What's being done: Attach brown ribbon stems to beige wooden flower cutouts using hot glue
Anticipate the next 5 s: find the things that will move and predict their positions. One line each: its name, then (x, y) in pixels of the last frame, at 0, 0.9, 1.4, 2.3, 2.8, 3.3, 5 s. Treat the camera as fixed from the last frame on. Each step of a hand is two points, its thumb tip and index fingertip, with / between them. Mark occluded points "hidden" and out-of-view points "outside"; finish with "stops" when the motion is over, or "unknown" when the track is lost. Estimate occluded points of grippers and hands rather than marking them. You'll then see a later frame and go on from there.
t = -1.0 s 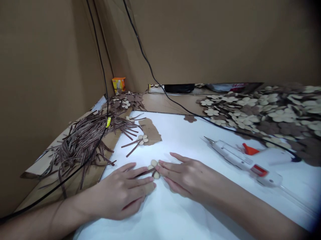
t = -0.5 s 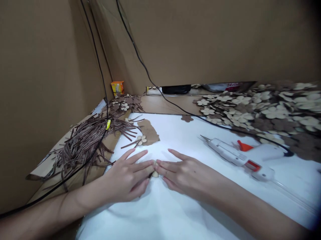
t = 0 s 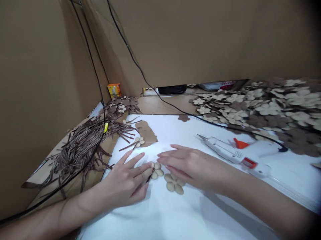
brown ribbon stem: (149, 178) (148, 178) (146, 189) (147, 190) (149, 189) (149, 189) (150, 192)
beige flower cutout: (174, 183) (169, 142) stops
left hand: (146, 183)/(155, 170) (146, 183)/(154, 169) (145, 185)/(154, 168) (144, 184)/(156, 171) (146, 190)/(157, 171) (143, 187)/(158, 173) (141, 183)/(156, 174)
right hand: (168, 166)/(158, 167) (182, 167)/(176, 178) (166, 176)/(160, 178) (167, 178)/(167, 185) (164, 179)/(165, 183) (164, 160)/(166, 166) unknown

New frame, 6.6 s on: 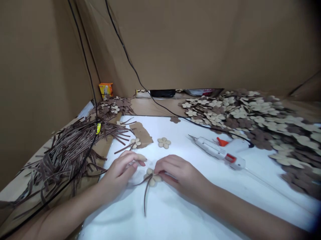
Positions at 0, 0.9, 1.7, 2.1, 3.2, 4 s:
beige flower cutout: (153, 177) (146, 172) (148, 174) (147, 169) (144, 173) (147, 172)
brown ribbon stem: (146, 194) (138, 191) (142, 194) (148, 196) (144, 201) (145, 197)
left hand: (138, 162)/(147, 164) (150, 170)/(146, 175) (143, 166)/(143, 183) (144, 163)/(141, 178) (146, 171)/(140, 182) (149, 174)/(143, 182)
right hand: (160, 172)/(155, 174) (157, 170)/(153, 156) (141, 184)/(152, 188) (146, 186)/(158, 189) (144, 184)/(148, 187) (146, 180)/(149, 189)

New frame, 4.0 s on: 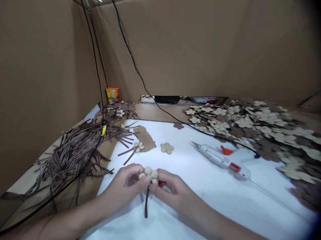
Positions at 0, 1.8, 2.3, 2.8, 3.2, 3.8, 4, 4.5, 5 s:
beige flower cutout: (149, 175) (147, 173) (151, 198) hidden hidden hidden hidden hidden hidden
brown ribbon stem: (147, 199) (145, 194) (148, 208) hidden hidden hidden hidden hidden hidden
brown ribbon stem: hidden hidden hidden hidden hidden (105, 135) (111, 145) (143, 147) (159, 157)
left hand: (151, 177)/(145, 185) (147, 170)/(142, 183) (150, 188)/(144, 191) (121, 115)/(119, 114) (101, 154)/(100, 155) (104, 140)/(101, 143) (108, 117)/(111, 121) (135, 139)/(131, 138) (157, 156)/(157, 146)

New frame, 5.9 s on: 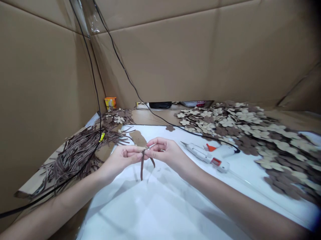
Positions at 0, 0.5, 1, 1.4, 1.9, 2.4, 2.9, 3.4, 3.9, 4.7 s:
brown ribbon stem: (144, 159) (140, 162) (137, 161) (140, 164) (143, 160) (142, 163) (142, 165) (139, 156) (140, 155) (138, 154)
left hand: (146, 156)/(150, 152) (144, 150)/(146, 158) (142, 148)/(143, 154) (147, 151)/(146, 160) (143, 149)/(151, 156) (146, 154)/(150, 162) (149, 158)/(150, 161) (148, 156)/(148, 156) (144, 154)/(145, 158) (143, 153)/(142, 161)
right hand: (144, 151)/(147, 147) (141, 155)/(143, 150) (138, 163)/(142, 148) (145, 151)/(143, 150) (144, 151)/(146, 154) (144, 151)/(146, 156) (142, 153)/(146, 157) (143, 151)/(145, 157) (144, 151)/(142, 157) (165, 150)/(158, 143)

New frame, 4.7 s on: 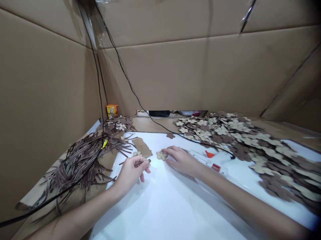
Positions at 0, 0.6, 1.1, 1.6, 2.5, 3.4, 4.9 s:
beige flower cutout: (161, 155) (164, 180) (163, 179) (163, 180) (162, 179) (163, 180) (166, 178)
brown ribbon stem: (144, 161) (152, 179) (152, 179) (153, 178) (154, 178) (156, 177) (159, 182)
left hand: (151, 160)/(149, 168) (166, 180)/(161, 192) (164, 177)/(162, 188) (164, 178)/(158, 188) (158, 181)/(155, 185) (160, 183)/(157, 186) (154, 182)/(164, 179)
right hand: (168, 157)/(162, 150) (168, 175)/(167, 180) (162, 176)/(163, 180) (165, 176)/(165, 182) (167, 179)/(168, 183) (164, 178)/(163, 173) (166, 178)/(167, 173)

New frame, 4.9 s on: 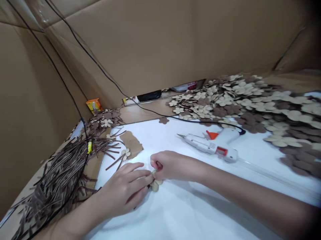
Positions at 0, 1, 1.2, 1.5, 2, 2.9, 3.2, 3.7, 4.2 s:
beige flower cutout: (156, 181) (153, 181) (151, 181) (146, 182) (140, 177) (139, 178) (137, 177) stops
brown ribbon stem: (149, 185) (151, 198) (151, 202) (153, 207) (155, 187) (155, 187) (152, 180) (151, 182) (152, 179)
left hand: (143, 188)/(155, 180) (143, 181)/(146, 179) (142, 181)/(147, 180) (146, 186)/(146, 183) (142, 183)/(141, 176) (144, 179)/(142, 178) (142, 178)/(139, 173) (140, 176)/(136, 171) (142, 179)/(138, 171)
right hand: (158, 177)/(158, 171) (153, 188)/(151, 179) (150, 190)/(146, 180) (151, 190)/(143, 173) (147, 190)/(145, 183) (150, 188)/(155, 193) (150, 178)/(155, 189) (146, 183)/(151, 186) (147, 181)/(152, 187)

